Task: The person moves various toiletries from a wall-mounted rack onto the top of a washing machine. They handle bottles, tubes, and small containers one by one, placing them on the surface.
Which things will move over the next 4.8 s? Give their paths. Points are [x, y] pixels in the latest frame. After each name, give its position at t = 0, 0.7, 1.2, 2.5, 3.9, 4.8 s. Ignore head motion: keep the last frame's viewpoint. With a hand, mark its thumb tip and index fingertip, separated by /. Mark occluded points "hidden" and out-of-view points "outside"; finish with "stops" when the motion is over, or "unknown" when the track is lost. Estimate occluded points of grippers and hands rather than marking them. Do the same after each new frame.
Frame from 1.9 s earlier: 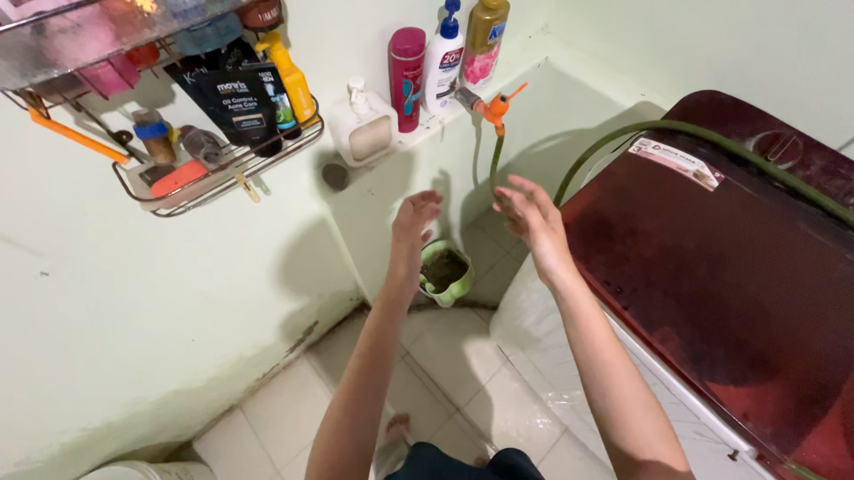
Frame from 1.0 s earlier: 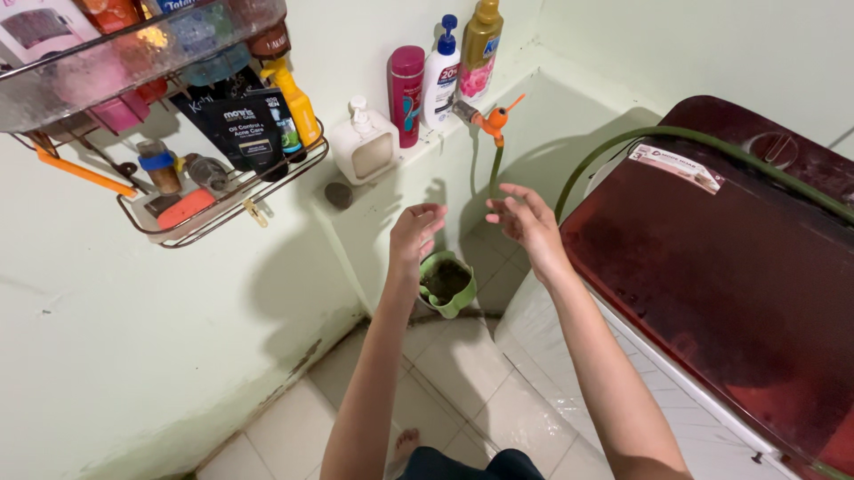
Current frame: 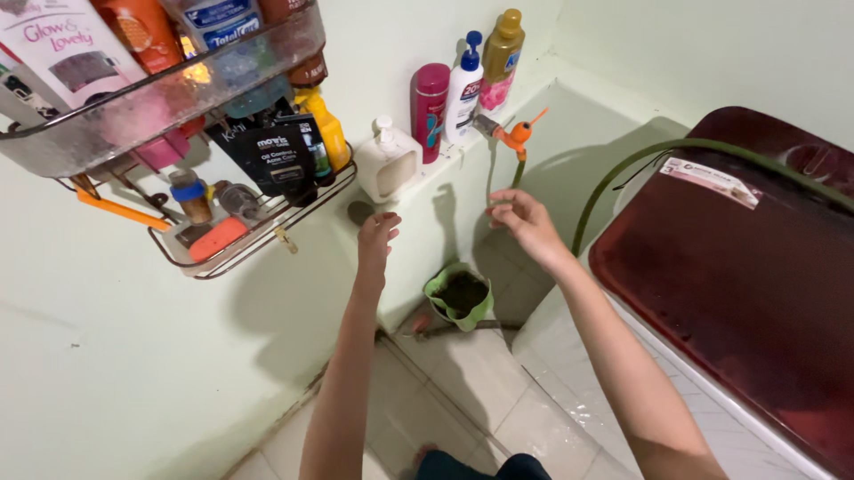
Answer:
white square pump dispenser: [387, 165] [387, 165] [383, 156] [494, 155] outside outside
left hand: [395, 220]/[395, 217] [400, 211]/[364, 190] [389, 186]/[353, 173] [485, 173]/[463, 143] outside outside
right hand: [499, 209]/[490, 198] [440, 190]/[438, 148] [416, 175]/[394, 120] [511, 169]/[507, 133] outside outside

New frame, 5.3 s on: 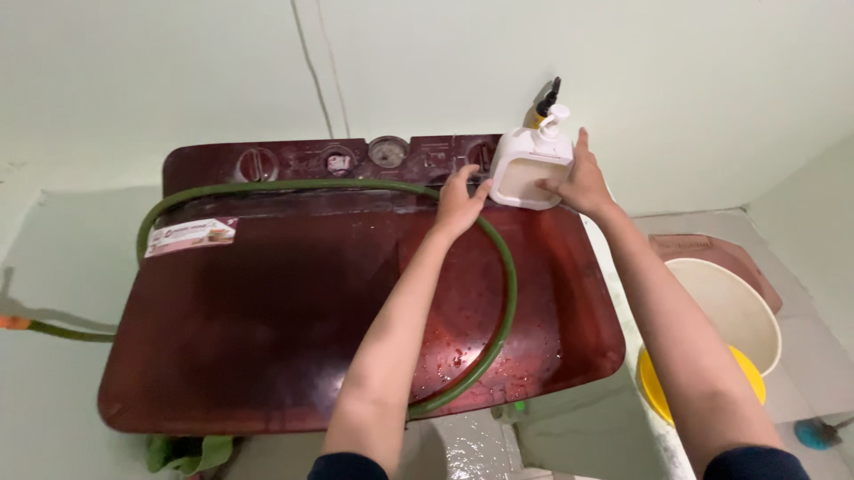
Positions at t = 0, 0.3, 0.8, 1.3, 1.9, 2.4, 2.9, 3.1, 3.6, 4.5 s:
pink shampoo bottle: outside outside outside outside outside outside outside outside outside [26, 423]
left hand: [490, 180]/[477, 165] [436, 185]/[426, 173] [295, 217]/[284, 202] outside outside outside outside outside outside [82, 439]/[54, 413]
right hand: [536, 183]/[587, 124] [539, 174]/[607, 128] [388, 185]/[409, 141] [61, 285]/[71, 237] outside outside outside outside outside [19, 452]/[30, 413]

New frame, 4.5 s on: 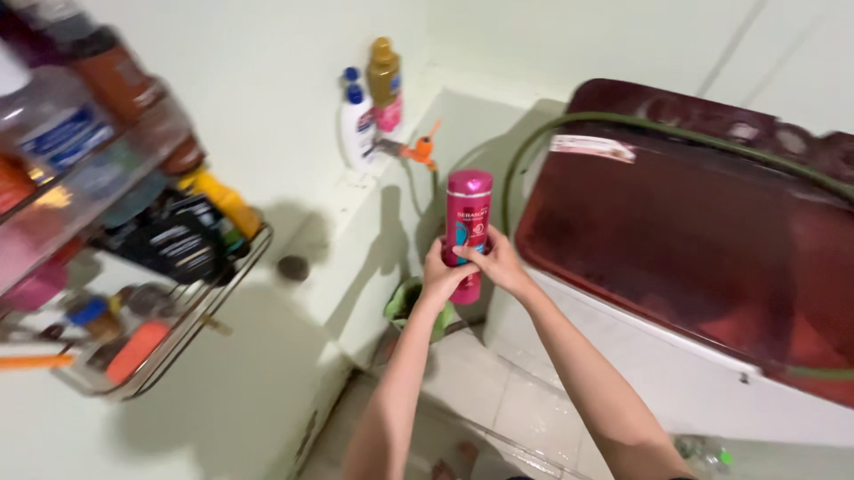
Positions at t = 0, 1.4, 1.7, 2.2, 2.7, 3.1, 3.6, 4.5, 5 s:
pink shampoo bottle: [467, 233] [791, 128] [738, 93] [706, 96] [708, 100] [710, 99] [708, 115] stops
left hand: [477, 263]/[459, 238] [722, 181]/[712, 156] [676, 159]/[666, 135] [670, 158]/[658, 129] [671, 158]/[653, 137] [668, 156]/[654, 138] [626, 163]/[626, 147] [413, 170]/[409, 162] [352, 163]/[342, 154]
right hand: [459, 251]/[462, 230] [772, 150]/[791, 127] [719, 113]/[746, 94] [692, 115]/[717, 93] [679, 134]/[725, 100] [684, 138]/[739, 112] [656, 171]/[690, 157] [453, 175]/[449, 155] [379, 144]/[383, 123]

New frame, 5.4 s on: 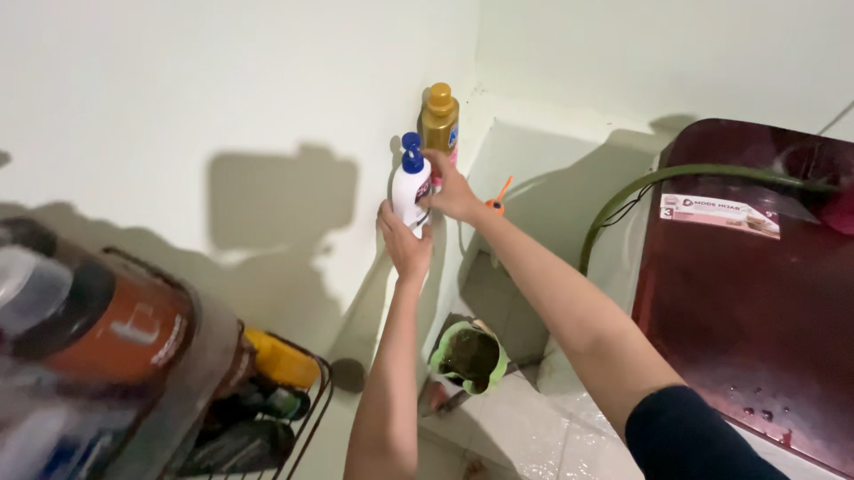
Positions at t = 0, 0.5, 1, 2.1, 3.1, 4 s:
white bottle with blue pump: [411, 191] [422, 208] [498, 227] outside outside outside
left hand: [426, 227]/[387, 202] [438, 225]/[402, 208] [519, 251]/[460, 220] outside/[853, 302] outside outside
right hand: [419, 205]/[422, 152] [425, 226]/[420, 176] [489, 239]/[487, 194] outside outside outside

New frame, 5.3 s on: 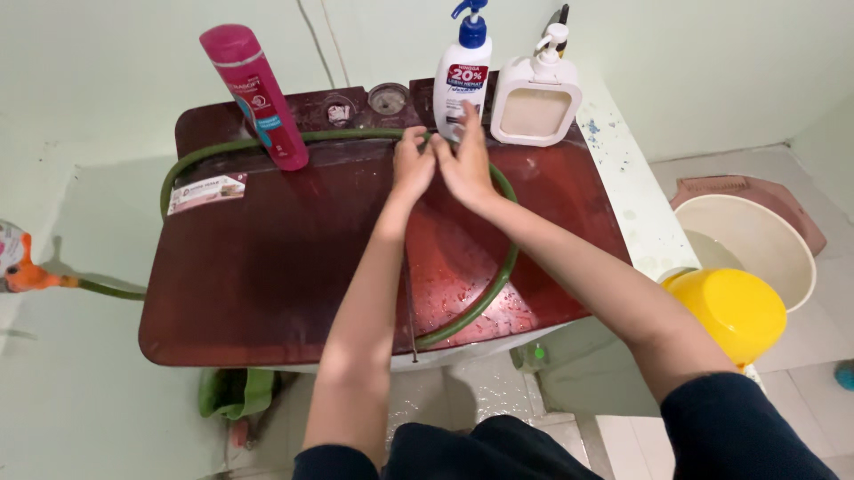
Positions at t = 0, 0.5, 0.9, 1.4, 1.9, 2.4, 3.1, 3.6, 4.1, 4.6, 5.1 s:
gold detergent bottle: [9, 249] [9, 249] [9, 249] [9, 249] [9, 249] [9, 249] outside outside outside outside outside
left hand: [432, 138]/[422, 128] [319, 166]/[311, 158] [184, 245]/[181, 238] outside outside outside outside [5, 259]/outside outside outside [60, 284]/[13, 263]
right hand: [438, 139]/[469, 102] [326, 142]/[335, 99] [189, 217]/[186, 178] outside outside outside outside outside outside outside outside

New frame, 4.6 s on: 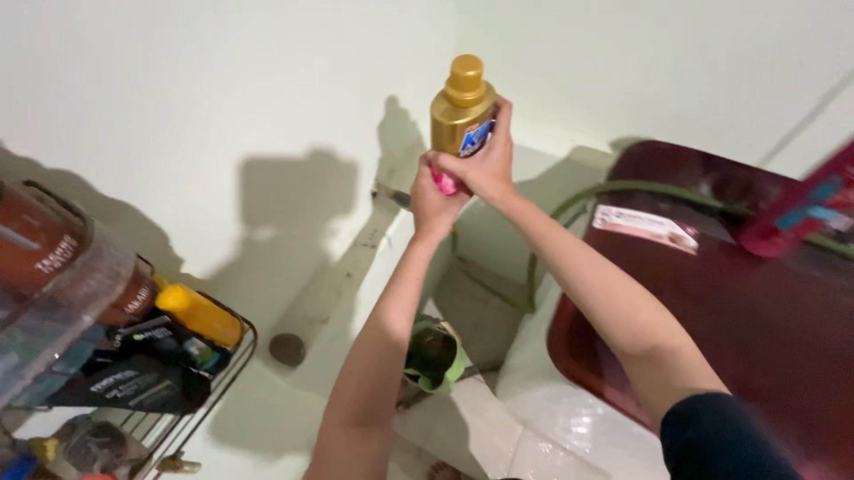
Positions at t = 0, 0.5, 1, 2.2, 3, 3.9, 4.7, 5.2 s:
gold detergent bottle: [462, 123] [564, 224] [811, 361] outside outside outside outside hidden
left hand: [475, 183]/[442, 156] [560, 274]/[532, 233] [735, 392]/[728, 327] outside outside outside [761, 418]/[723, 379] outside/[379, 451]
right hand: [432, 152]/[484, 95] [523, 248]/[595, 183] [743, 393]/[753, 334] outside outside outside [816, 405]/[806, 392] [496, 393]/[479, 397]

